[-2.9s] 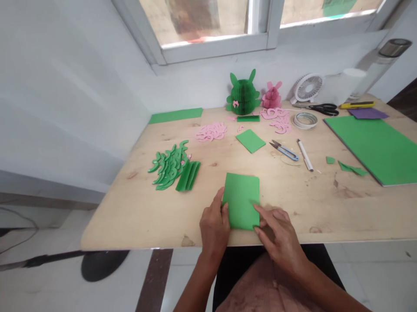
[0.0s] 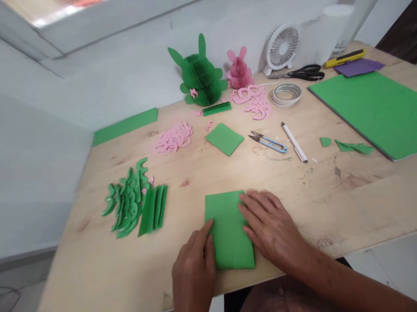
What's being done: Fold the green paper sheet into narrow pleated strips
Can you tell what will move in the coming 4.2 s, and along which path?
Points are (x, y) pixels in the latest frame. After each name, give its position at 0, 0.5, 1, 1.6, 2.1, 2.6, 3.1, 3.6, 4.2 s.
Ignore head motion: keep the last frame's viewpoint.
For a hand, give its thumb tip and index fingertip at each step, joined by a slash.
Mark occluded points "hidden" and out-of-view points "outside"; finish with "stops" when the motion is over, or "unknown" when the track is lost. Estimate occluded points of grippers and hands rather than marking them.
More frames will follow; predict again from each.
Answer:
left hand: (208, 238)/(213, 222) (208, 239)/(211, 222) (208, 238)/(212, 221) (227, 253)/(226, 232) (270, 287)/(254, 249) (255, 284)/(258, 265) (275, 267)/(273, 250) (269, 272)/(266, 266) (261, 292)/(252, 252)

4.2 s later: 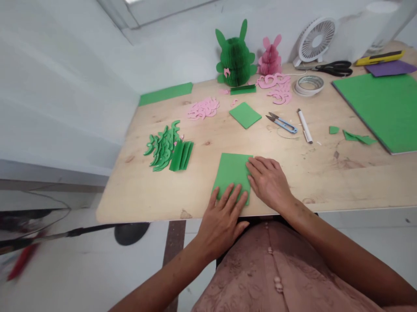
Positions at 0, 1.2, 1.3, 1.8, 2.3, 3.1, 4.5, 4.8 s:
left hand: (248, 221)/(247, 196) (211, 195)/(206, 185) (211, 195)/(208, 186) (211, 197)/(213, 192) (212, 197)/(216, 193) (212, 198)/(215, 194) (245, 213)/(244, 195) (248, 216)/(244, 196)

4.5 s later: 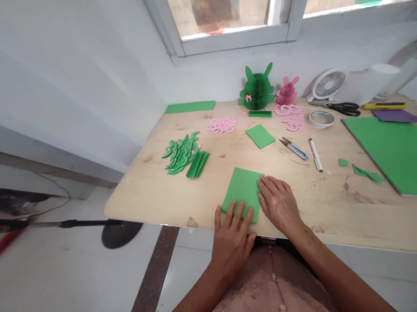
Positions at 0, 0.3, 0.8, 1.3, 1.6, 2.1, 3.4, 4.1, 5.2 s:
left hand: (252, 231)/(253, 213) (255, 235)/(253, 213) (255, 241)/(250, 216) (254, 244)/(250, 217) (250, 241)/(248, 218) (241, 237)/(235, 212) (246, 240)/(243, 215) (253, 246)/(245, 215) (233, 251)/(237, 219)

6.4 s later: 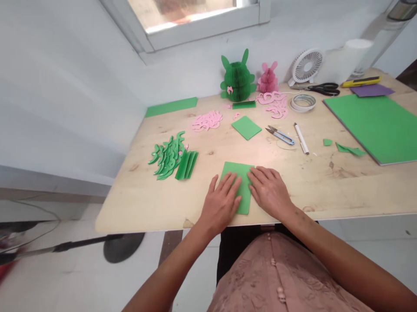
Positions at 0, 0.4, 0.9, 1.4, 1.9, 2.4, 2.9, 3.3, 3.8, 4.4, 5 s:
left hand: (238, 196)/(241, 181) (243, 193)/(244, 174) stops
right hand: (251, 185)/(247, 176) (251, 185)/(246, 175) (268, 201)/(254, 196) (261, 206)/(247, 206) (251, 222)/(236, 221) (236, 226)/(231, 227) (259, 212)/(253, 207) (245, 222)/(239, 212) (251, 224)/(244, 215) (249, 227)/(241, 214) (260, 228)/(253, 218)

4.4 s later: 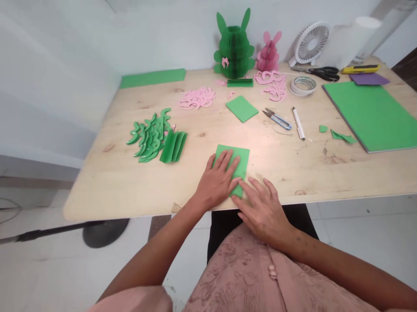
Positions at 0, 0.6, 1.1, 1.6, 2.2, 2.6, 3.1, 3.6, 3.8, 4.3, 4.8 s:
right hand: (242, 211)/(234, 198) (254, 211)/(247, 202) (253, 207)/(245, 200) (254, 207)/(245, 198) (254, 207)/(246, 196) (253, 209)/(245, 199) (256, 207)/(245, 200) stops

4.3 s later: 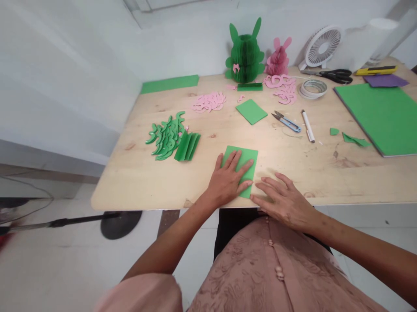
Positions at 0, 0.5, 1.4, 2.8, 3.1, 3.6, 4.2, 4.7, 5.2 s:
left hand: (250, 182)/(252, 162) (249, 182)/(252, 162) (249, 182)/(253, 163) (249, 183)/(253, 163) (249, 183)/(254, 163) (250, 184)/(254, 164) (251, 184)/(254, 164) (253, 195)/(256, 174) (253, 226)/(251, 197)
right hand: (262, 205)/(253, 199) (262, 205)/(253, 199) (264, 174)/(258, 161) (260, 166)/(257, 155) stops

